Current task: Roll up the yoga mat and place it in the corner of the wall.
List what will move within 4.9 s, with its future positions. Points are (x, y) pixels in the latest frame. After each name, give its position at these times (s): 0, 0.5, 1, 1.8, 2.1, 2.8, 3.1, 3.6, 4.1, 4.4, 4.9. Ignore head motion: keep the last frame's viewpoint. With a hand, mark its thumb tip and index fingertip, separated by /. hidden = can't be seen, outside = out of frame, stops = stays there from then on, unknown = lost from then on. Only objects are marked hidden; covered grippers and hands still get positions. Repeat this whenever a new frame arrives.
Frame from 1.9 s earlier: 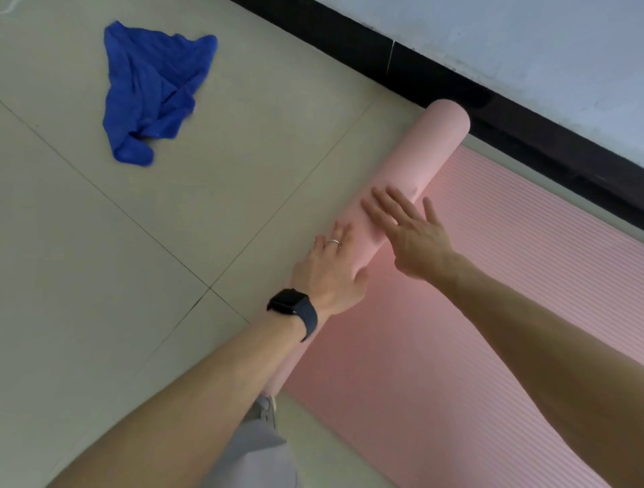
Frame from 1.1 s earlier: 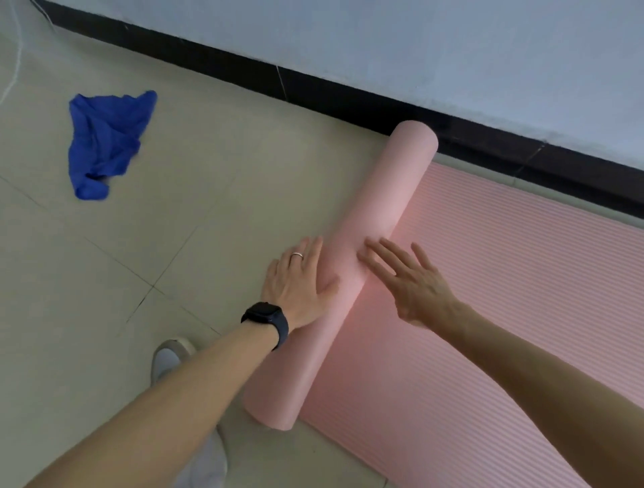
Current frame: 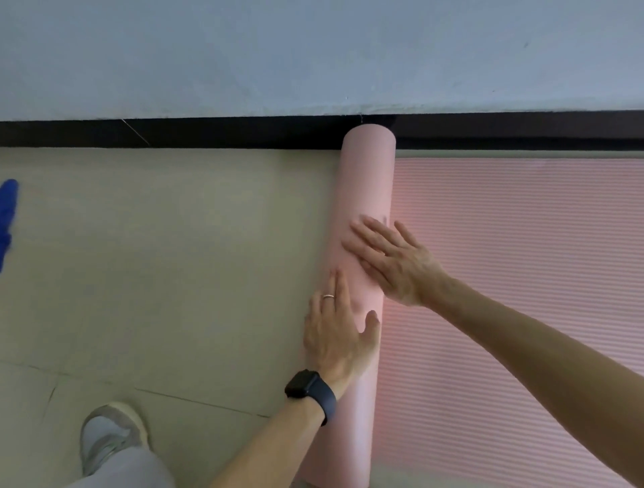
pink yoga mat: (360, 292) (431, 319) (500, 336) outside outside outside outside outside outside (606, 274) (506, 211)
left hand: (370, 308)/(337, 265) (427, 287)/(415, 253) (478, 330)/(493, 295) outside outside outside outside outside outside (639, 224)/(509, 181) (554, 187)/(466, 76)
right hand: (367, 261)/(348, 237) (454, 336)/(464, 289) (537, 393)/(550, 350) outside outside outside outside outside outside (624, 410)/outside (604, 173)/(526, 173)

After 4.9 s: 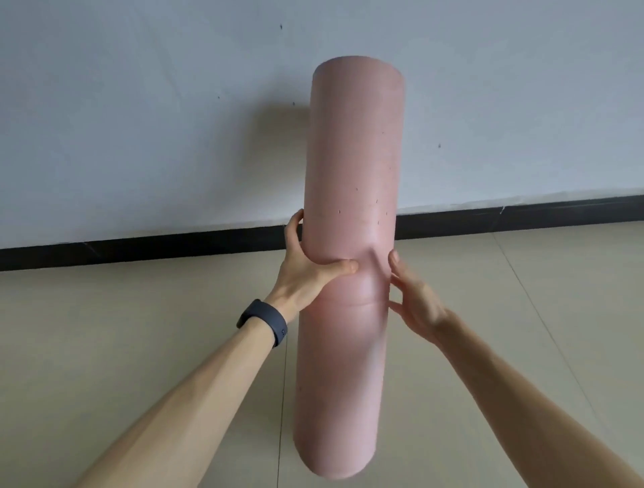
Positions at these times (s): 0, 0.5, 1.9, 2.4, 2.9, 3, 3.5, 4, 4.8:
pink yoga mat: (348, 282) (268, 160) (234, 140) (199, 43) hidden hidden hidden hidden hidden
left hand: (361, 264)/(310, 210) (276, 205)/(211, 121) (192, 14)/(199, 3) (189, 70)/(189, 28) unknown
right hand: (380, 255)/(365, 257) (279, 184)/(274, 144) (244, 22)/(267, 4) (208, 59)/(229, 13) unknown

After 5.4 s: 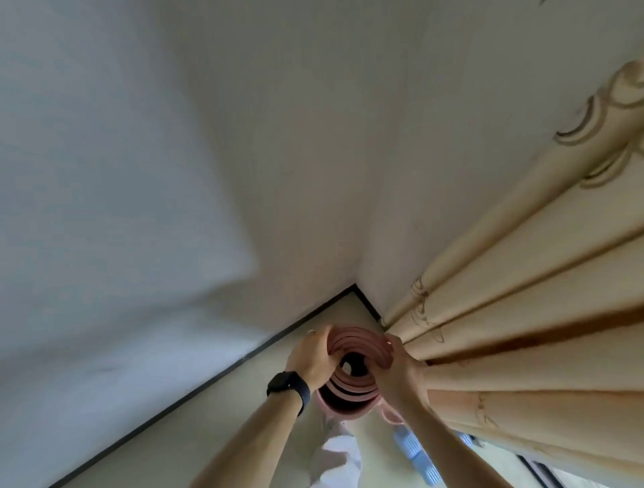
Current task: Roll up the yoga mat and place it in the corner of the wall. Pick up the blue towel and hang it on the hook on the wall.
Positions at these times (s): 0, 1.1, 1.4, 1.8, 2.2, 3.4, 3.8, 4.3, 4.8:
pink yoga mat: (352, 382) (368, 266) (368, 264) (365, 262) (364, 270) (364, 270) hidden hidden hidden
left hand: (345, 349)/(338, 324) (358, 261)/(341, 249) (359, 268)/(355, 252) (359, 267)/(354, 251) (352, 270)/(351, 249) unknown
right hand: (369, 359)/(378, 339) (366, 261)/(393, 254) (370, 267)/(380, 253) (374, 269)/(384, 253) (380, 283)/(380, 264) unknown

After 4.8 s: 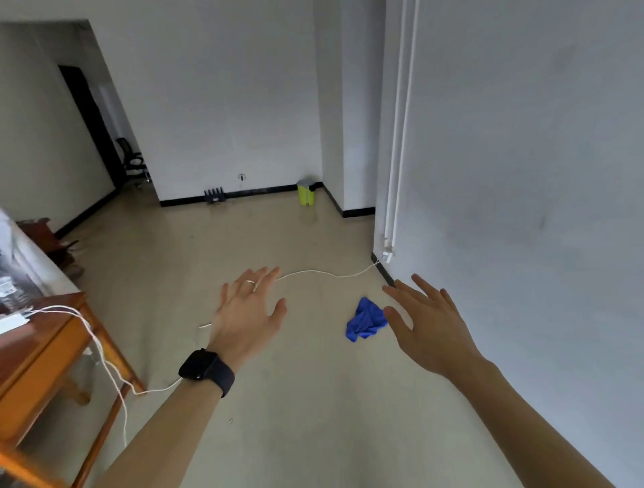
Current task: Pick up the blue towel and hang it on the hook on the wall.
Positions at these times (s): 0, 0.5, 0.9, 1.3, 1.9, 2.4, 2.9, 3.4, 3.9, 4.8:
blue towel: (366, 319) (366, 319) (366, 319) (366, 319) (366, 319) (366, 319) (365, 320) (362, 297) (364, 251) (346, 239)
left hand: (281, 296)/(276, 263) (257, 241)/(256, 225) (278, 243)/(280, 234) (297, 240)/(300, 237) (325, 252)/(331, 253) (324, 294)/(328, 295) (333, 320)/(340, 317) (334, 297)/(340, 298) (353, 240)/(362, 241) (348, 231)/(349, 233)
right hand: (390, 305)/(385, 284) (322, 248)/(324, 239) (319, 251)/(323, 248) (326, 246)/(329, 247) (338, 262)/(342, 266) (340, 303)/(343, 309) (347, 326)/(357, 330) (350, 305)/(349, 306) (366, 243)/(365, 242) (341, 212)/(349, 220)

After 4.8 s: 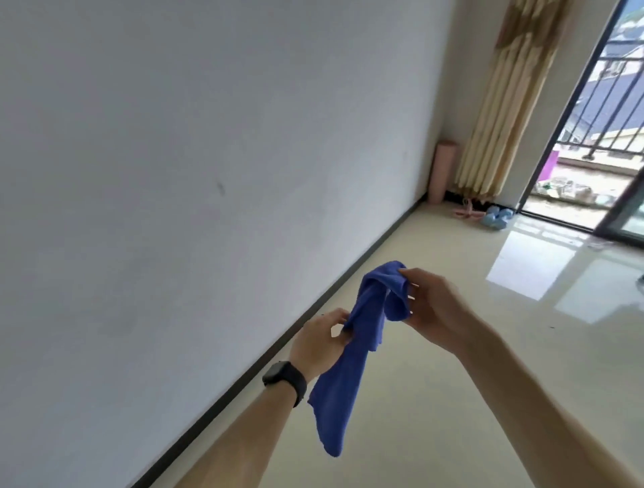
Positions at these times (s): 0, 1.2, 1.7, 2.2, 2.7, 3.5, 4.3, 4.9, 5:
blue towel: (360, 337) (558, 209) (555, 163) (579, 144) (537, 107) (491, 87) (446, 70) (424, 43) (418, 39)
left hand: (353, 329)/(357, 326) (538, 176)/(535, 178) (584, 131)/(582, 133) (536, 118)/(533, 121) (489, 103)/(486, 106) (471, 64)/(468, 66) (459, 31)/(457, 35) outside outside
right hand: (399, 281)/(382, 284) (600, 182)/(592, 177) (584, 139)/(583, 138) (575, 112)/(572, 112) (549, 87)/(545, 88) (494, 56)/(492, 57) (461, 34)/(461, 36) outside outside

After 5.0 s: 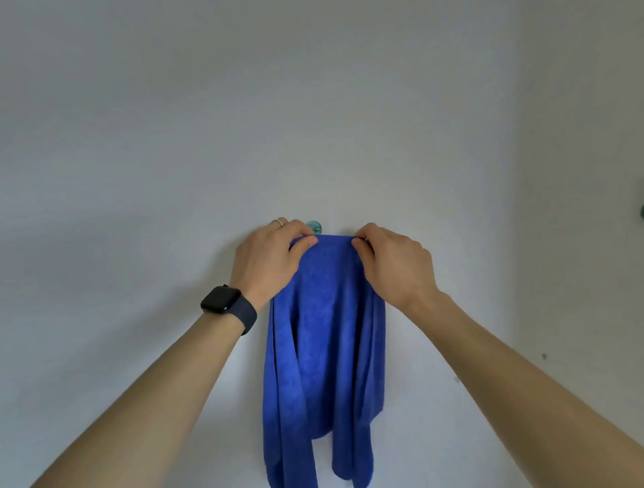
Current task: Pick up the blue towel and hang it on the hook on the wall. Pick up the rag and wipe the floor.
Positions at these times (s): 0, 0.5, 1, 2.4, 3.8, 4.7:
blue towel: (324, 347) (324, 374) (320, 372) hidden hidden hidden
left hand: (311, 235)/(309, 235) (301, 255)/(301, 260) (307, 372)/(303, 338) unknown
right hand: (360, 237)/(360, 241) (339, 258)/(338, 259) (328, 373)/(337, 330) unknown

